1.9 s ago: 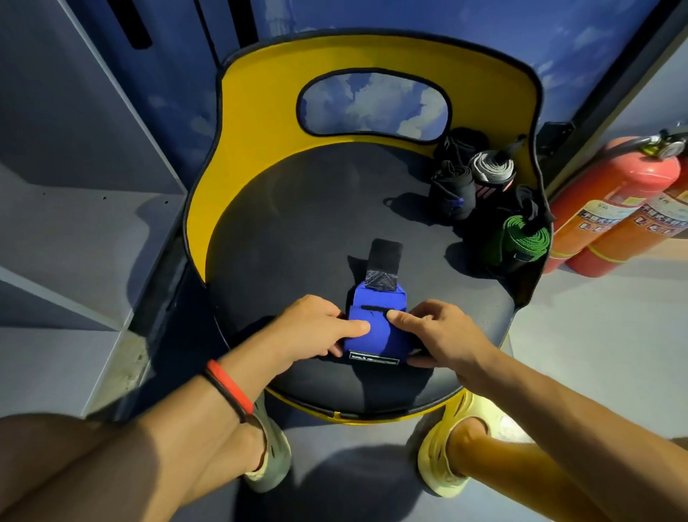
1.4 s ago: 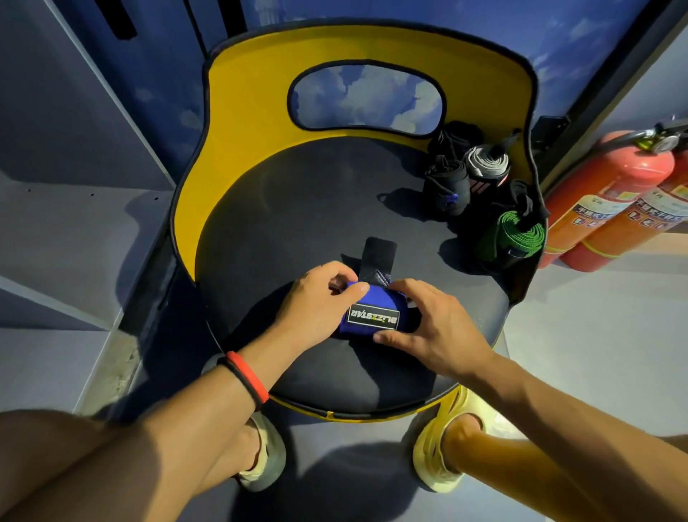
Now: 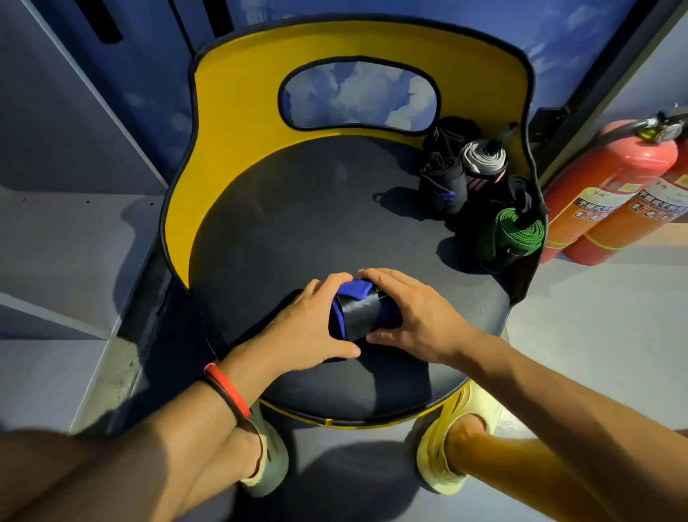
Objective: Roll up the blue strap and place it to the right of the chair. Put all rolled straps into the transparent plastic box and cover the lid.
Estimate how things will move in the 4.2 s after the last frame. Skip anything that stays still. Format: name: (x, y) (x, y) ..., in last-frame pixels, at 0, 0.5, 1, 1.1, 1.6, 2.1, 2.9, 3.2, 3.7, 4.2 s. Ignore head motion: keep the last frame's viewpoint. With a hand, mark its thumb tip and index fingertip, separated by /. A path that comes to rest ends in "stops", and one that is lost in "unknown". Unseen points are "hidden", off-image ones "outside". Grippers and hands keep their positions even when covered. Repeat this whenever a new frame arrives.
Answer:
blue strap: (362, 309) (368, 283) (414, 252) (418, 245) (465, 220) (466, 210) stops
left hand: (364, 352)/(354, 280) (373, 319)/(364, 272) (396, 287)/(383, 234) (421, 267)/(406, 219) (437, 277)/(451, 212) (407, 262)/(410, 215) outside unknown
right hand: (365, 339)/(359, 273) (357, 303)/(369, 272) (404, 282)/(427, 233) (431, 273)/(439, 224) (467, 275)/(456, 242) (438, 267)/(426, 246) outside unknown

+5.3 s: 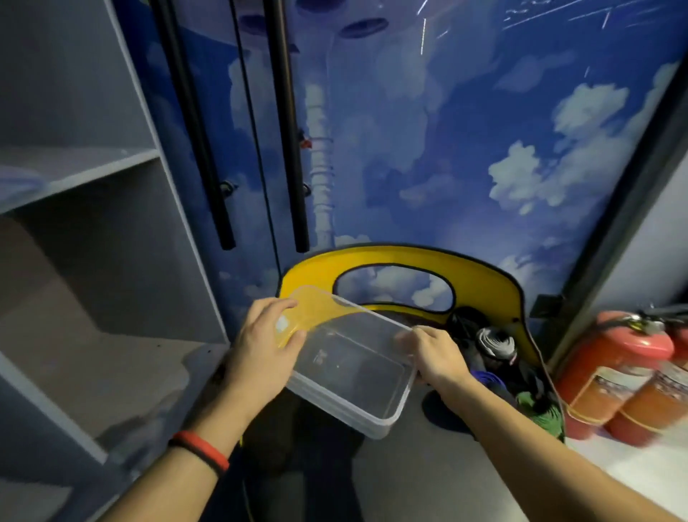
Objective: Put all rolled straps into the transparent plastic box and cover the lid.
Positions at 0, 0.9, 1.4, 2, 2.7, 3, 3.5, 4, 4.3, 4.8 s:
blue strap: (489, 385) (475, 391) (467, 394) (375, 411) (366, 403) (371, 407) (385, 416) stops
green rolled strap: (541, 414) (541, 414) (541, 414) (541, 414) (541, 414) (541, 414) hidden hidden hidden (514, 392)
transparent plastic box: (346, 361) (386, 431) (391, 433) (415, 442) (416, 434) (411, 435) (423, 442) stops
left hand: (302, 333)/(298, 305) (327, 428)/(339, 428) (337, 400)/(340, 388) (346, 409)/(361, 398) (372, 396)/(358, 391) (372, 401)/(359, 397) (386, 411)/(369, 405) (391, 402)/(371, 399) stops
right hand: (404, 337)/(396, 347) (443, 391)/(443, 385) (472, 408)/(458, 371) (372, 433)/(360, 385) (362, 429)/(365, 399) (437, 384)/(435, 373) (525, 425)/(511, 394) (511, 410)/(506, 384) (518, 419)/(510, 393) (506, 402)/(513, 362)

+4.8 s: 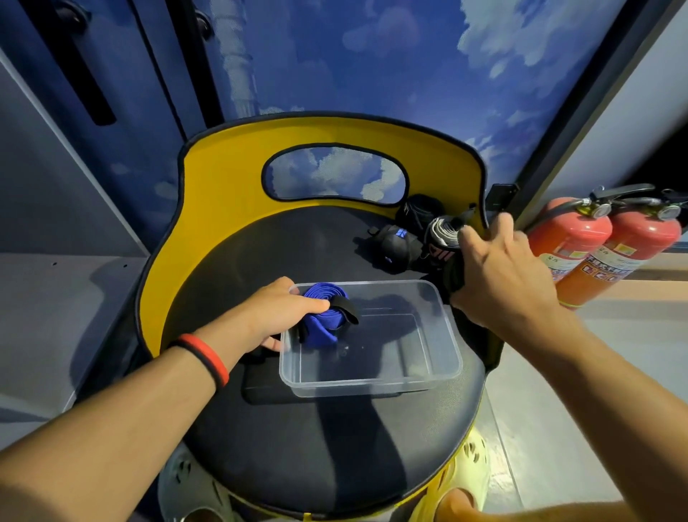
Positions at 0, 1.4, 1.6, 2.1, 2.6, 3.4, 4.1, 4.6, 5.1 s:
green rolled strap: (464, 278) (314, 353) stops
black rolled strap: (472, 269) (472, 269) (472, 269) (472, 269) (447, 268) (405, 266) (366, 308) (350, 300) (356, 297)
left hand: (328, 301)/(309, 300) (324, 301)/(306, 301) (321, 304)/(308, 279) (317, 342)/(338, 293) (318, 337)/(341, 293) (315, 339)/(336, 294) (312, 337)/(337, 295) (320, 341)/(349, 277) (323, 335)/(346, 281)
right hand: (455, 289)/(467, 245) (300, 368)/(333, 328) (284, 370)/(317, 332) (321, 347)/(356, 357) (435, 274)/(454, 258) (410, 290)/(410, 247) (374, 327)/(366, 284) (360, 316)/(349, 286) (375, 283)/(365, 268)

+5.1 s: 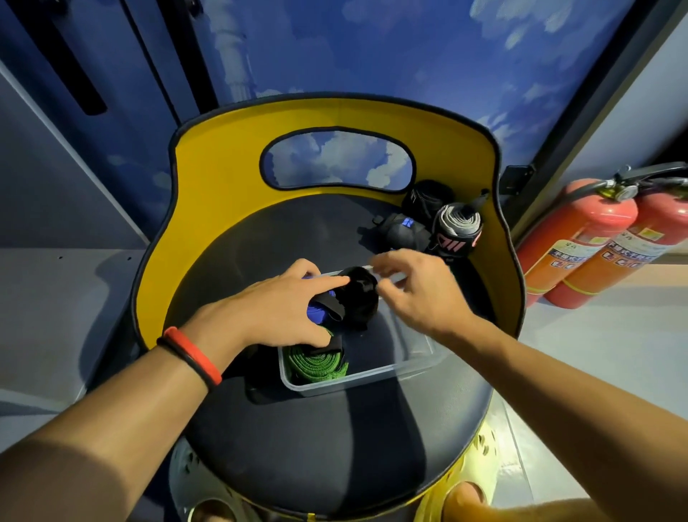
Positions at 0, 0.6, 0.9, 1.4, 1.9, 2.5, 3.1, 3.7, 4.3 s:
blue strap: (319, 311) (318, 306) (319, 306) (320, 313) (321, 306) (332, 299) stops
black rolled strap with blue label: (404, 235) (392, 232) (392, 234) (405, 256) (372, 325) (366, 352) (358, 345) stops
black and white rolled strap: (457, 229) (457, 229) (457, 229) (457, 229) (457, 229) (457, 229) (457, 229) (446, 235) (416, 241)
left hand: (324, 335)/(348, 277) (321, 338)/(352, 273) (321, 337)/(352, 274) (324, 336)/(349, 273) (325, 335)/(352, 282) (358, 327)/(356, 290) (361, 330)/(355, 289) stops
right hand: (379, 279)/(369, 263) (391, 248)/(405, 223) (383, 250)/(404, 226) (389, 268)/(408, 231) (359, 348)/(371, 309) (349, 342)/(372, 356) (422, 260)/(427, 253) (449, 274)/(451, 229) (402, 266)/(419, 209)

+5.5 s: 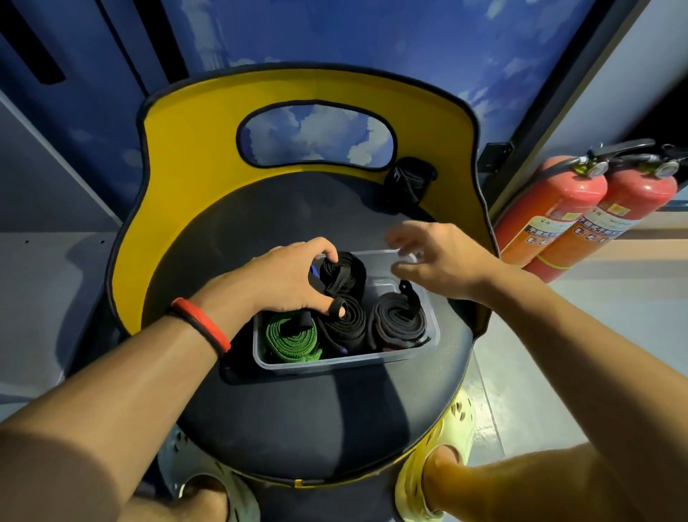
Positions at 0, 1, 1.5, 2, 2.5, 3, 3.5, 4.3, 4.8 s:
blue strap: hidden (315, 268) hidden hidden hidden hidden hidden (287, 275) (287, 275)
black rolled strap with blue label: (344, 323) (337, 307) (339, 322) (341, 325) (341, 328) (347, 333) (347, 329) (342, 343) (342, 343)
black rolled strap with white logo: (409, 183) (398, 196) (398, 238) (382, 270) (386, 268) (387, 269) (387, 268) (392, 279) (397, 288)
left hand: (348, 312)/(338, 264) (347, 304)/(338, 261) (350, 306)/(336, 260) (350, 305)/(330, 260) (347, 306)/(354, 249) (357, 309)/(353, 275) (347, 307)/(355, 242) (336, 310)/(356, 265) (366, 300)/(393, 259)
right hand: (392, 267)/(388, 239) (389, 210)/(409, 180) (401, 246)/(401, 212) (379, 293)/(367, 251) (375, 304)/(376, 241) (394, 297)/(387, 249) (375, 282)/(384, 240) (358, 269)/(367, 237) (398, 300)/(414, 286)

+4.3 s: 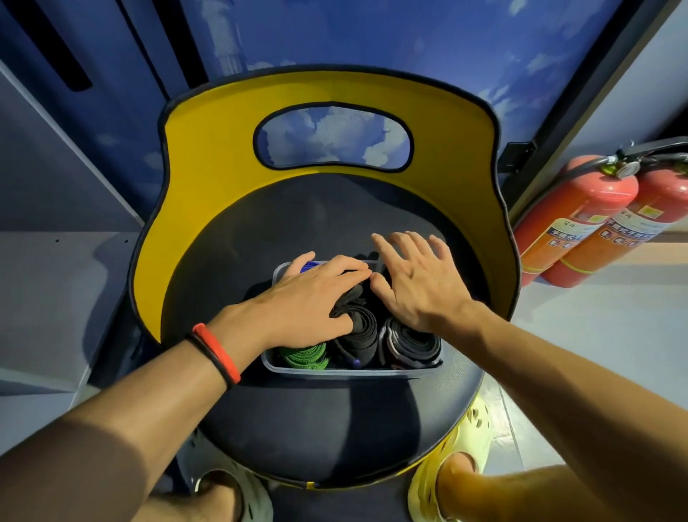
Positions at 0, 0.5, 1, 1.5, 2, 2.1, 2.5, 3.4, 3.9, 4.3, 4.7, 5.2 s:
clear lid with blue rim: hidden hidden hidden hidden hidden hidden hidden hidden hidden outside (183, 168) (341, 295)
left hand: (349, 314)/(370, 269) (380, 306)/(408, 264) (385, 311)/(403, 275) (363, 318)/(356, 268) (352, 313)/(361, 272) (352, 313)/(361, 270) (278, 255)/(276, 217) outside outside outside (159, 185)/(70, 76) (252, 271)/(255, 255)
right hand: (373, 273)/(381, 240) (413, 305)/(430, 291) (420, 345)/(416, 312) (397, 335)/(383, 276) (390, 335)/(378, 293) (396, 333)/(389, 298) (325, 259)/(327, 210) outside outside outside (292, 206)/(307, 226) (430, 280)/(421, 297)

